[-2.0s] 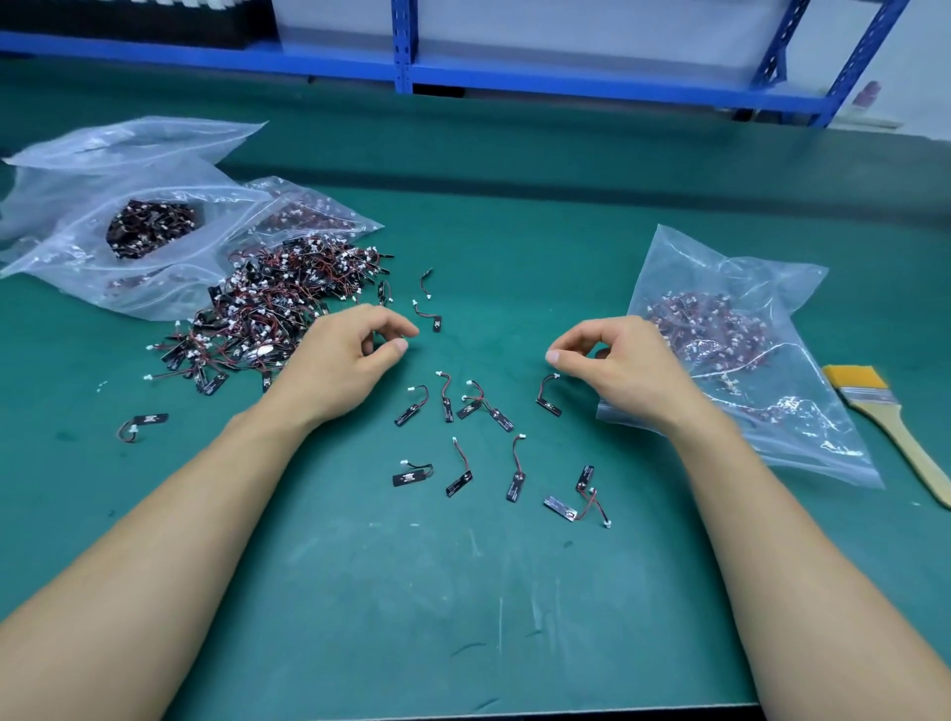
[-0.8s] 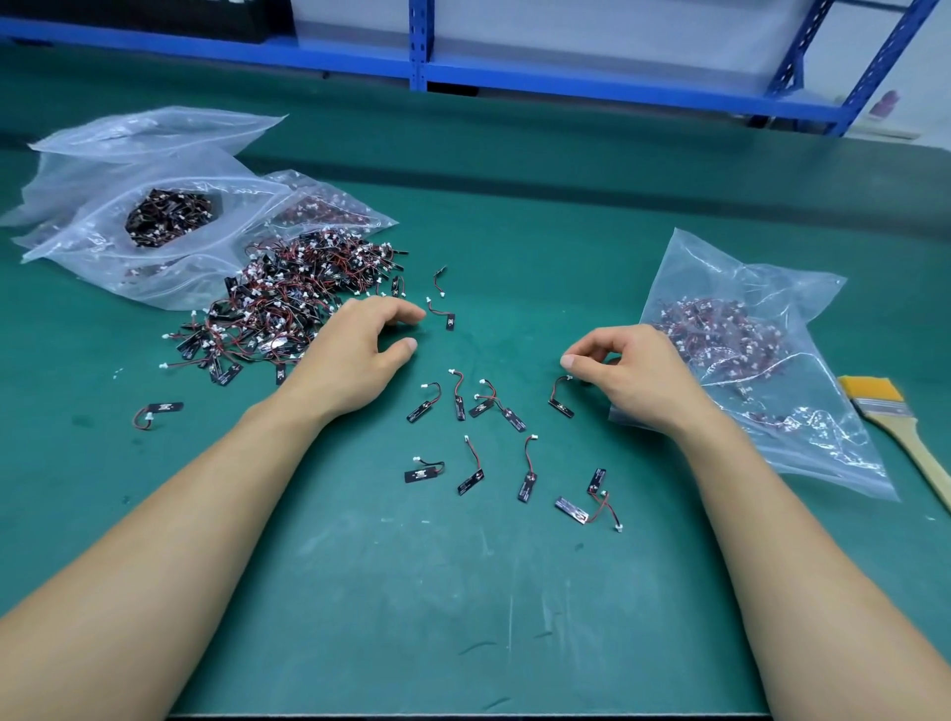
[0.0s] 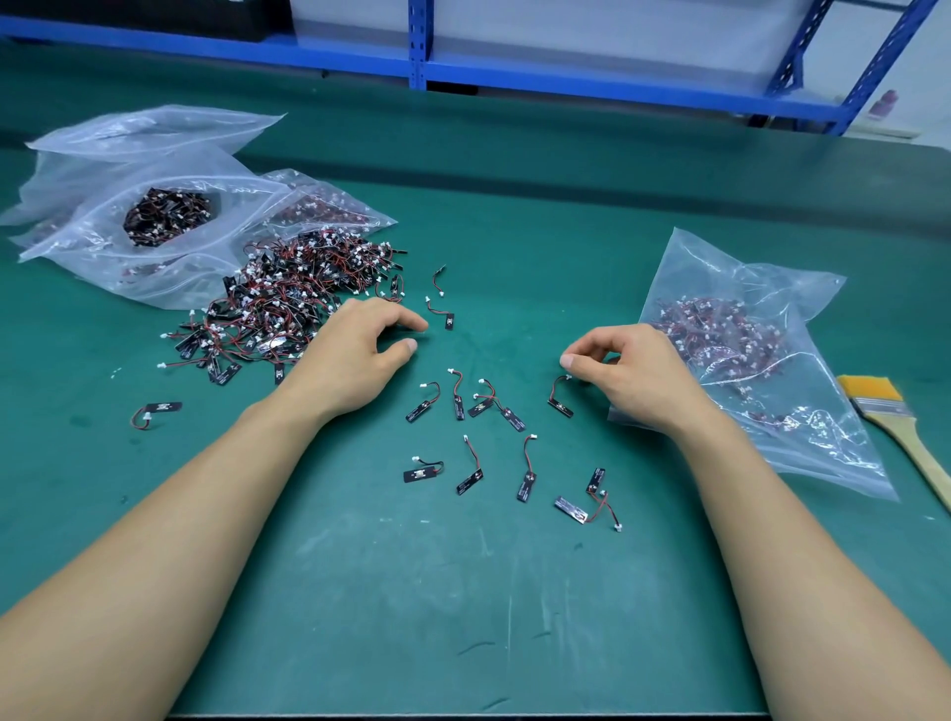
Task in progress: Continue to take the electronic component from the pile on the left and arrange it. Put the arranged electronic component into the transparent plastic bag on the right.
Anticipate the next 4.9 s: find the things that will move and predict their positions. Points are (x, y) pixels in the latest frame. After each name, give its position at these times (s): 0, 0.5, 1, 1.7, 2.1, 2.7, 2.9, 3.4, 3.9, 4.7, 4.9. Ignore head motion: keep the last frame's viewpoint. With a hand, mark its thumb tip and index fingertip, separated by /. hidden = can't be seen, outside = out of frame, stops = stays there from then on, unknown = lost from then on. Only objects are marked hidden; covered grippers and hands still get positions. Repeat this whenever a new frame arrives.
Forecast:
clear zip bag of components: (746, 361) (746, 361) (746, 361) (746, 361) (746, 361) (746, 361) (746, 361) (728, 334) (703, 346) (687, 345) (693, 345)
handful of small wired components: (505, 442) (505, 442) (505, 442) (505, 442) (505, 442) (567, 483) (558, 438) (471, 417) (486, 394) (501, 395) (500, 382)
left hand: (410, 338)/(423, 323) (409, 337)/(423, 321) (410, 337)/(423, 321) (410, 336)/(424, 323) (455, 392)/(454, 346) (611, 547)/(602, 376) (609, 462)/(599, 412) (498, 336)/(506, 345) (523, 417)/(513, 388) (539, 418)/(526, 390) (527, 387)/(502, 378)
right hand: (562, 356)/(569, 369) (563, 356)/(568, 368) (562, 357)/(568, 371) (562, 357)/(568, 371) (569, 355)/(572, 370) (590, 327)/(581, 354) (592, 315)/(594, 342) (650, 427)/(636, 401) (579, 378)/(564, 354) (603, 351)/(611, 360) (612, 338)/(616, 351)

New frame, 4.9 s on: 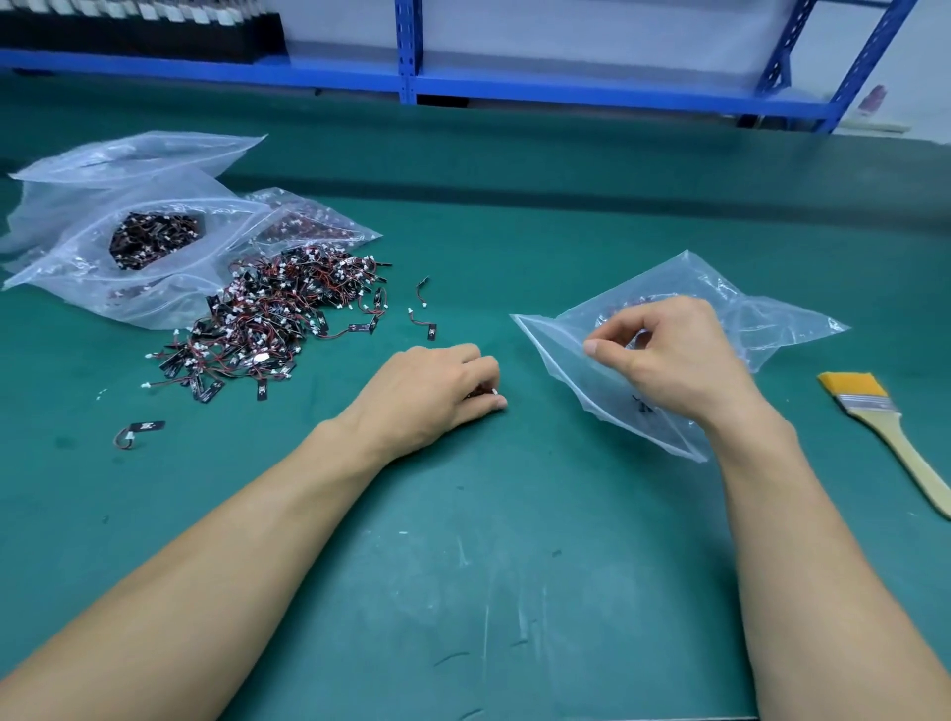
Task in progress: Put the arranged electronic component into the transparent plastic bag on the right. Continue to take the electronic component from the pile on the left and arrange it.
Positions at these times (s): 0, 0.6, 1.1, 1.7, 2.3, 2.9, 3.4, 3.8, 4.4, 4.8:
clear zip bag of components: (669, 348) (672, 347) (690, 343) (682, 355) (680, 345) (707, 359) (715, 357) stops
handful of small wired components: (484, 391) (570, 392) (612, 368) hidden hidden hidden hidden hidden hidden hidden
small black wired circuit board: (422, 287) (422, 287) (422, 287) (422, 287) (422, 287) (422, 287) (422, 287) (422, 287) (485, 399) (489, 385)
left hand: (506, 395)/(482, 387) (573, 358)/(555, 383) (607, 328)/(626, 342) (446, 344)/(456, 328) (486, 372)/(464, 322) (397, 346)/(373, 313) (463, 424)/(461, 415) (426, 373)/(442, 360) (435, 407)/(433, 363) (448, 418)/(454, 407)
right hand: (588, 344)/(591, 357) (609, 309)/(612, 340) (619, 289)/(606, 303) (560, 321)/(557, 327) (582, 358)/(634, 392) (550, 357)/(585, 388) (570, 361)/(609, 394) (565, 348)/(593, 377) (492, 395)/(483, 391) (509, 384)/(504, 389)

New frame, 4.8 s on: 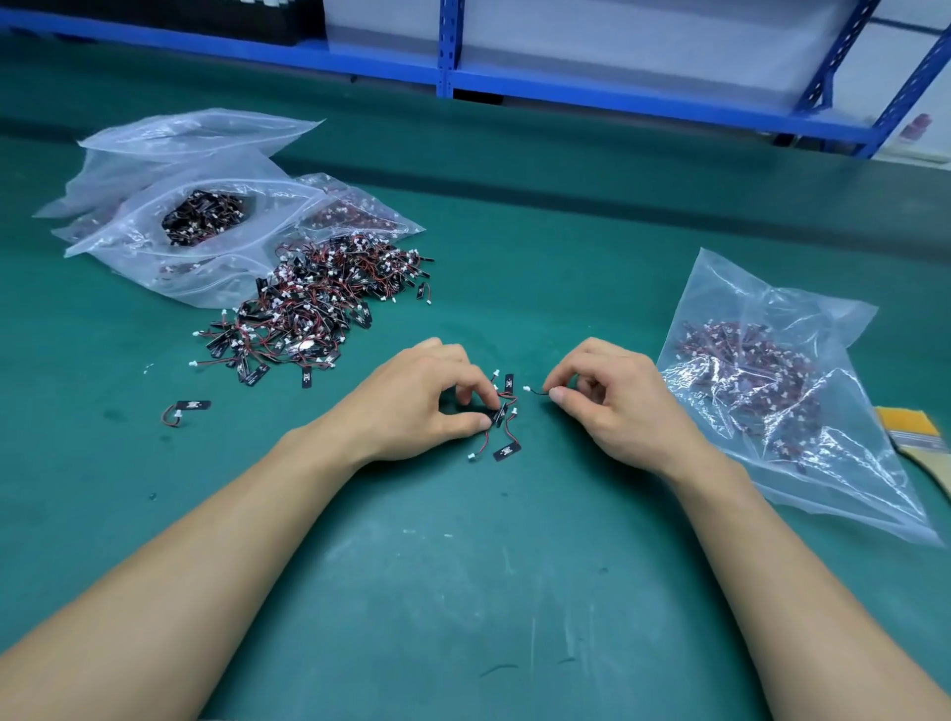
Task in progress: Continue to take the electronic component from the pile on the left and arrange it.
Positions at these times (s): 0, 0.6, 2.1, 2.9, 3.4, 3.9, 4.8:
small black wired circuit board: (545, 392) (545, 396) (545, 396) (570, 413) (567, 414) (563, 411) (559, 414)
small black wired circuit board: (507, 449) (507, 449) (534, 439) stops
small black wired circuit board: (508, 384) (508, 384) (508, 384) (499, 407) (497, 406) (495, 408) (503, 421)
small black wired circuit board: (510, 412) (510, 412) (510, 412) (510, 412) (481, 424) hidden hidden
left hand: (493, 422)/(501, 410) (487, 418)/(499, 399) (469, 424)/(489, 431) (484, 414)/(506, 397) (465, 412)/(482, 418) (501, 412)/(508, 403) (484, 416)/(511, 407)
right hand: (556, 391)/(551, 397) (571, 380)/(565, 392) (541, 438)/(528, 436) (577, 426)/(558, 414) (565, 425)/(560, 413) (564, 425)/(553, 410) (579, 401)/(566, 397)

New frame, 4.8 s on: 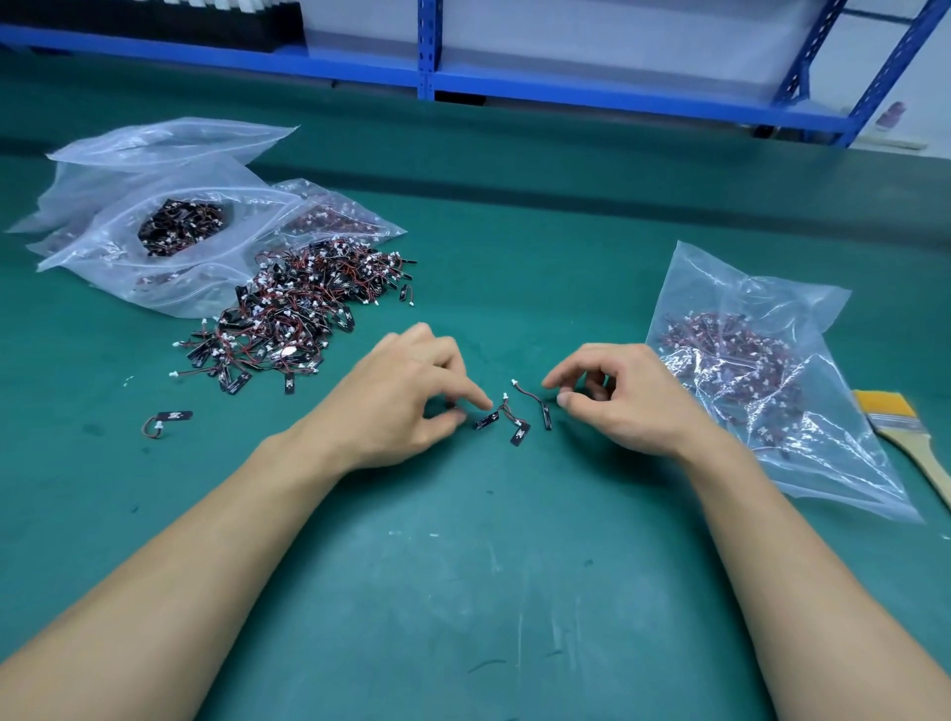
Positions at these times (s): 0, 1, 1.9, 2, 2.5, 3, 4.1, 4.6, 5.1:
small black wired circuit board: hidden hidden hidden hidden hidden hidden (441, 441) (437, 438) (426, 488)
left hand: (468, 415)/(494, 405) (393, 338)/(397, 317) (424, 315)/(431, 297) (427, 324)/(440, 315) (420, 306)/(424, 292) (415, 314)/(419, 294) (444, 448)/(444, 436) (437, 439)/(439, 427) (428, 498)/(444, 431)

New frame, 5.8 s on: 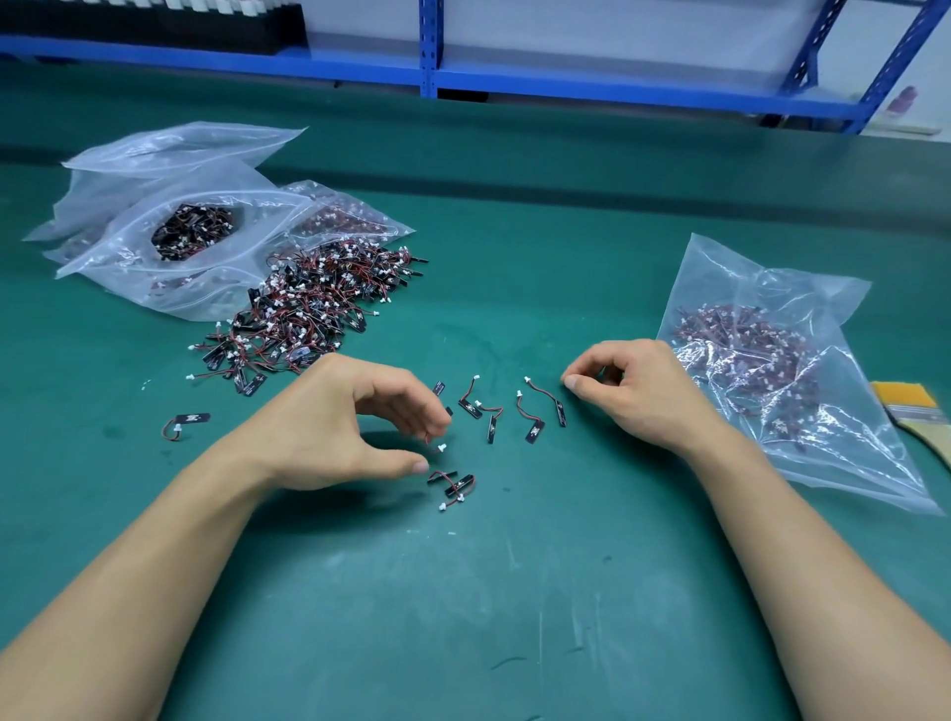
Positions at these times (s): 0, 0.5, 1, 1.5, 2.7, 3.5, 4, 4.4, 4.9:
small black wired circuit board: (435, 439) (416, 458) stops
small silvery wired circuit board: hidden hidden hidden hidden (490, 369) (537, 473) (554, 489) stops
small black wired circuit board: hidden hidden hidden hidden (456, 383) (501, 479) (500, 493) (517, 501) (517, 499)
left hand: (428, 468)/(444, 426) (428, 471)/(447, 448) (401, 383)/(413, 372) (373, 333)/(391, 285) (473, 344)/(486, 341) (538, 450)/(548, 453) (529, 453)/(548, 429) (513, 499)/(508, 496) (516, 443)/(515, 448)

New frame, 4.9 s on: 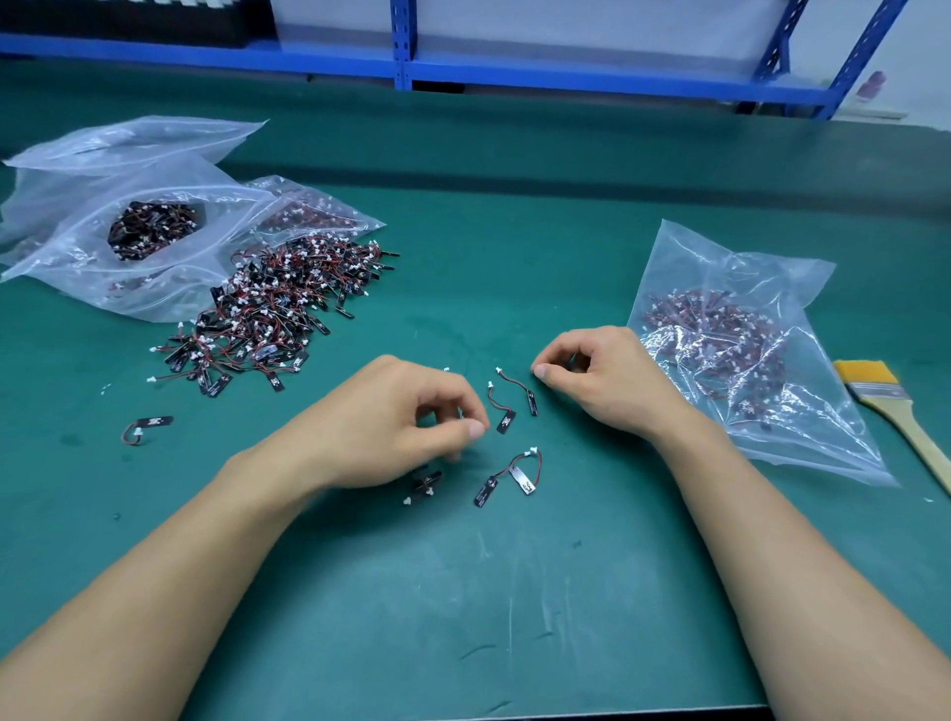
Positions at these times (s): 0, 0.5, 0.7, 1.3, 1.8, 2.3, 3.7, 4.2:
small black wired circuit board: (426, 483) (426, 483) (426, 483) (426, 483) (450, 487) (466, 483) stops
left hand: (483, 433)/(482, 438) (427, 488)/(441, 471) (431, 489)/(442, 474) (436, 459)/(452, 428) (459, 492)/(475, 478) (472, 481)/(443, 476) (378, 336)/(385, 335) (387, 343)/(398, 337)

